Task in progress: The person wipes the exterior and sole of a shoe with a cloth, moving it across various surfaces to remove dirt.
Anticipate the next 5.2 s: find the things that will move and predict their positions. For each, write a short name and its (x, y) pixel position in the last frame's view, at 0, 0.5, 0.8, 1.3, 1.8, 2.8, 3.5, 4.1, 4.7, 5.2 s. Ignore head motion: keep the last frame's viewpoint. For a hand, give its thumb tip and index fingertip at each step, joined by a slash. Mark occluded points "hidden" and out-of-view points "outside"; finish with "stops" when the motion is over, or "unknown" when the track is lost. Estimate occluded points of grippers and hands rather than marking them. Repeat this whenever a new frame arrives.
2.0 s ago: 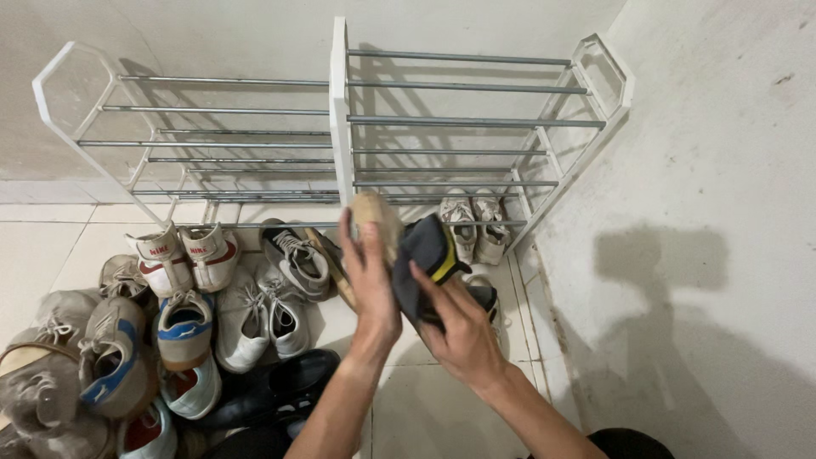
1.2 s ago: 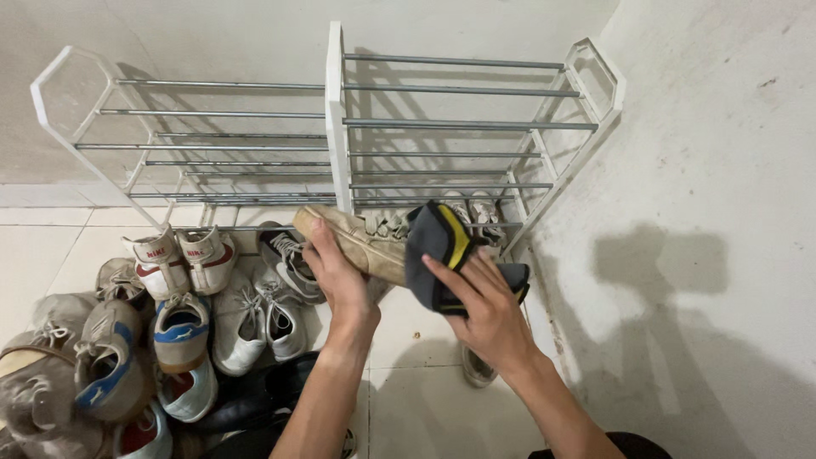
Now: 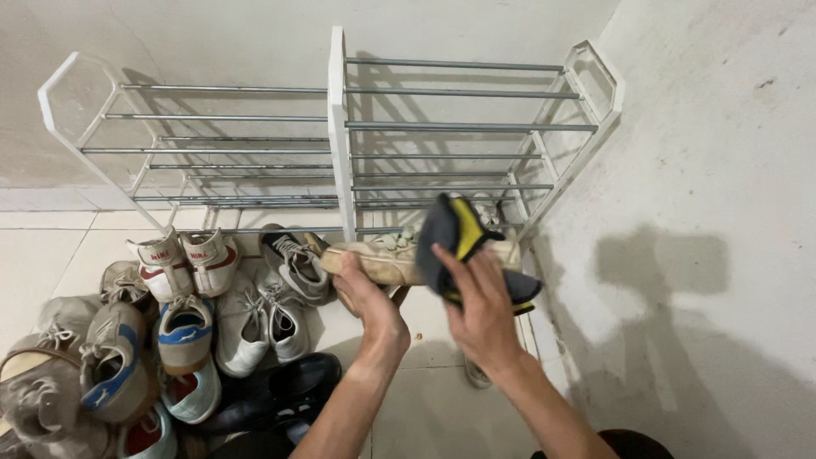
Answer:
beige sneaker with pale green laces: (411, 259) (413, 239) (415, 246) (401, 249) (392, 267) (433, 295) (445, 299) (438, 313) (438, 337) (416, 278)
dark gray and yellow cloth: (459, 249) (515, 217) (520, 249) (512, 234) (430, 265) (461, 238) (476, 253) (457, 239) (455, 231) (457, 257)
left hand: (342, 256)/(349, 251) (311, 257)/(347, 237) (318, 257)/(344, 221) (302, 250)/(330, 219) (345, 248)/(349, 224) (407, 238)/(416, 233) (426, 242)/(425, 233) (418, 246)/(412, 234) (455, 280)/(446, 267) (353, 220)/(370, 214)
right hand: (445, 292)/(438, 245) (514, 238)/(513, 219) (528, 234)/(516, 226) (490, 263)/(503, 219) (434, 304)/(415, 271) (460, 281)/(451, 235) (472, 251)/(466, 241) (452, 284)/(445, 239) (470, 270)/(454, 239) (460, 273)/(451, 267)

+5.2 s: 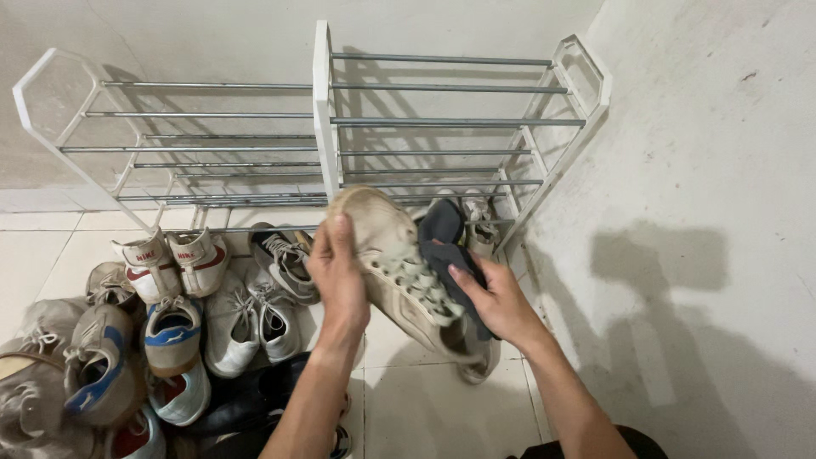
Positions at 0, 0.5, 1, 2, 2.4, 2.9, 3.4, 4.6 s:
beige sneaker with pale green laces: (405, 274) (418, 281) (426, 292) (409, 248) (425, 267) (413, 315) (415, 280) (417, 271)
dark gray and yellow cloth: (447, 252) (454, 245) (453, 236) (514, 247) (501, 243) (429, 238) (460, 272) (477, 274)
left hand: (342, 217)/(359, 210) (369, 222)/(380, 215) (384, 229)/(397, 230) (316, 253)/(325, 248) (405, 243)/(406, 233) (403, 247)/(415, 257) (433, 261)/(440, 283) (399, 245)/(421, 253)
right hand: (450, 269)/(442, 263) (453, 259)/(447, 233) (453, 255)/(443, 233) (479, 247)/(492, 223) (459, 256)/(487, 218) (417, 297)/(424, 238) (462, 249)/(464, 238) (494, 232)/(483, 234)

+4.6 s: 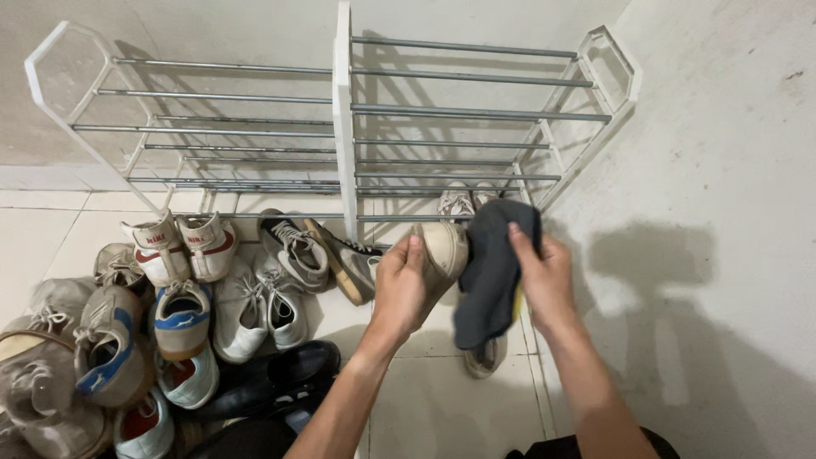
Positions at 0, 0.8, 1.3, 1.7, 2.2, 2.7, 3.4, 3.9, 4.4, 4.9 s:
beige sneaker with pale green laces: (433, 265) (414, 273) (402, 269) (431, 270) (431, 283) (435, 274) (429, 271) (421, 245) (439, 253) (399, 233)
dark gray and yellow cloth: (495, 270) (563, 239) (452, 265) (450, 273) (479, 255) (489, 247) (463, 256) (451, 274) (490, 241) (433, 279)
left hand: (416, 238)/(437, 247) (436, 257)/(437, 252) (418, 247)/(426, 262) (410, 236)/(431, 238) (442, 248)/(463, 254) (453, 251)/(469, 257) (436, 244)/(457, 257) (401, 230)/(420, 211) (458, 262)/(460, 250) (382, 226)/(382, 213)
right hand: (514, 229)/(502, 230) (596, 216)/(609, 211) (452, 297)/(459, 261) (429, 305)/(432, 276) (477, 250)/(492, 236) (486, 239)/(501, 224) (459, 266)/(470, 241) (438, 283)/(465, 259) (488, 235)/(498, 220) (423, 291)/(445, 262)

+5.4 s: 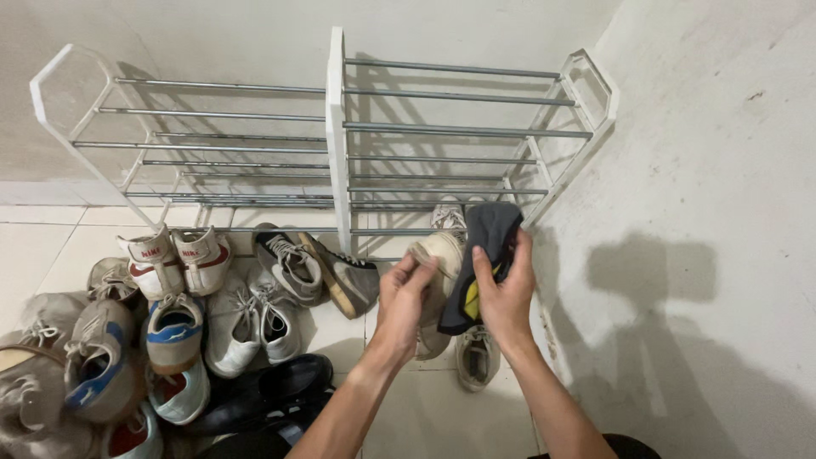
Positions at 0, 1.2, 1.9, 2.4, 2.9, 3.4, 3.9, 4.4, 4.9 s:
beige sneaker with pale green laces: (436, 280) (417, 262) (401, 273) (390, 276) (405, 276) (425, 278) (428, 295) (427, 299) (432, 285)
dark gray and yellow cloth: (482, 255) (436, 290) (435, 280) (430, 296) (429, 298) (463, 273) (446, 273) (438, 284) (470, 252)
left hand: (437, 262)/(445, 259) (392, 235)/(414, 252) (401, 240)/(428, 266) (397, 254)/(402, 257) (399, 244)/(402, 266) (408, 242)/(409, 276) (416, 249)/(423, 278) (414, 254)/(409, 285) (400, 266)/(395, 292)
right hand: (478, 249)/(503, 224) (429, 303)/(450, 264) (433, 290)/(452, 266) (425, 295)/(438, 277) (429, 297)/(439, 273) (465, 263)/(472, 243) (460, 284)/(458, 267) (440, 301)/(447, 278) (472, 264)/(478, 246)

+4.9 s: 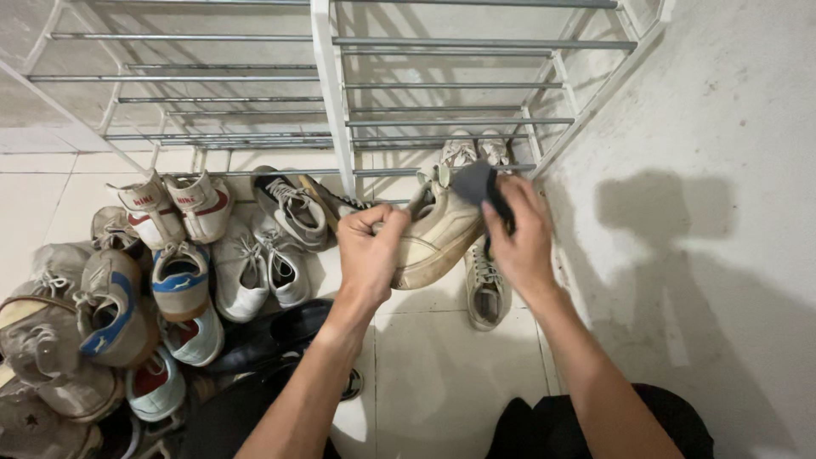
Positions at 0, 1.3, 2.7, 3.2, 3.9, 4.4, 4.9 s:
beige sneaker with pale green laces: (440, 229) (440, 228) (475, 219) (422, 224) (457, 267) (444, 259) (440, 263)
dark gray and yellow cloth: (482, 191) (474, 204) (553, 181) (477, 199) (510, 182) (514, 189) (477, 188)
left hand: (403, 209)/(398, 238) (396, 212)/(395, 234) (440, 212)/(432, 208) (391, 178)/(397, 181) (462, 211)/(444, 190) (450, 211)/(427, 195) (460, 220)/(437, 191)
right hand: (484, 205)/(492, 184) (496, 216)/(485, 184) (508, 196)/(532, 167) (470, 218)/(470, 192) (503, 196)/(517, 163) (509, 187)/(509, 170) (489, 211)/(481, 182)

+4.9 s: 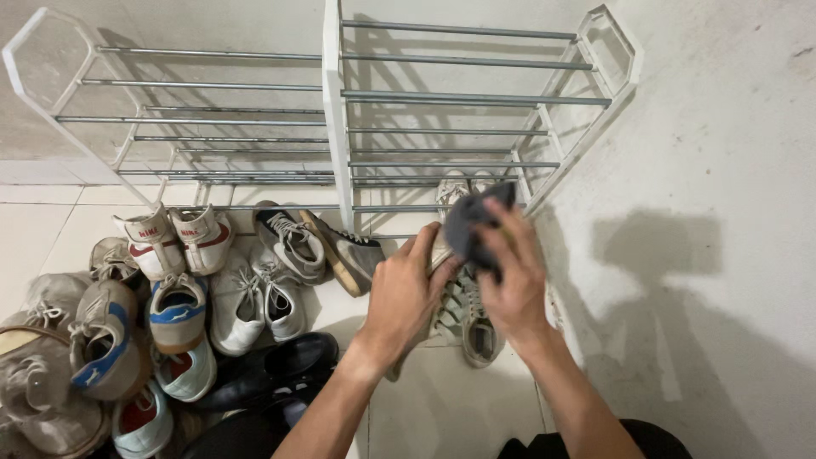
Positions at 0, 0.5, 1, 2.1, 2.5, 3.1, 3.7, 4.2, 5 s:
beige sneaker with pale green laces: (440, 296) (432, 305) (446, 287) (449, 299) (430, 268) (446, 319) (441, 279) (458, 299) (419, 258)
dark gray and yellow cloth: (474, 227) (471, 236) (509, 227) (516, 227) (484, 247) (470, 239) (492, 241) (497, 229) (445, 274)
left hand: (458, 256)/(437, 229) (462, 273)/(440, 240) (451, 250)/(435, 231) (464, 260)/(443, 236) (406, 220)/(405, 212) (471, 275)/(453, 249) (425, 227)/(417, 221) (432, 231)/(442, 204) (394, 223)/(378, 204)
right hand: (486, 248)/(478, 222) (477, 249)/(476, 224) (508, 233)/(512, 213) (524, 218)/(518, 203) (479, 244)/(478, 223) (479, 255)/(477, 234) (480, 234)/(485, 207) (484, 232)/(497, 214) (447, 274)/(452, 252)

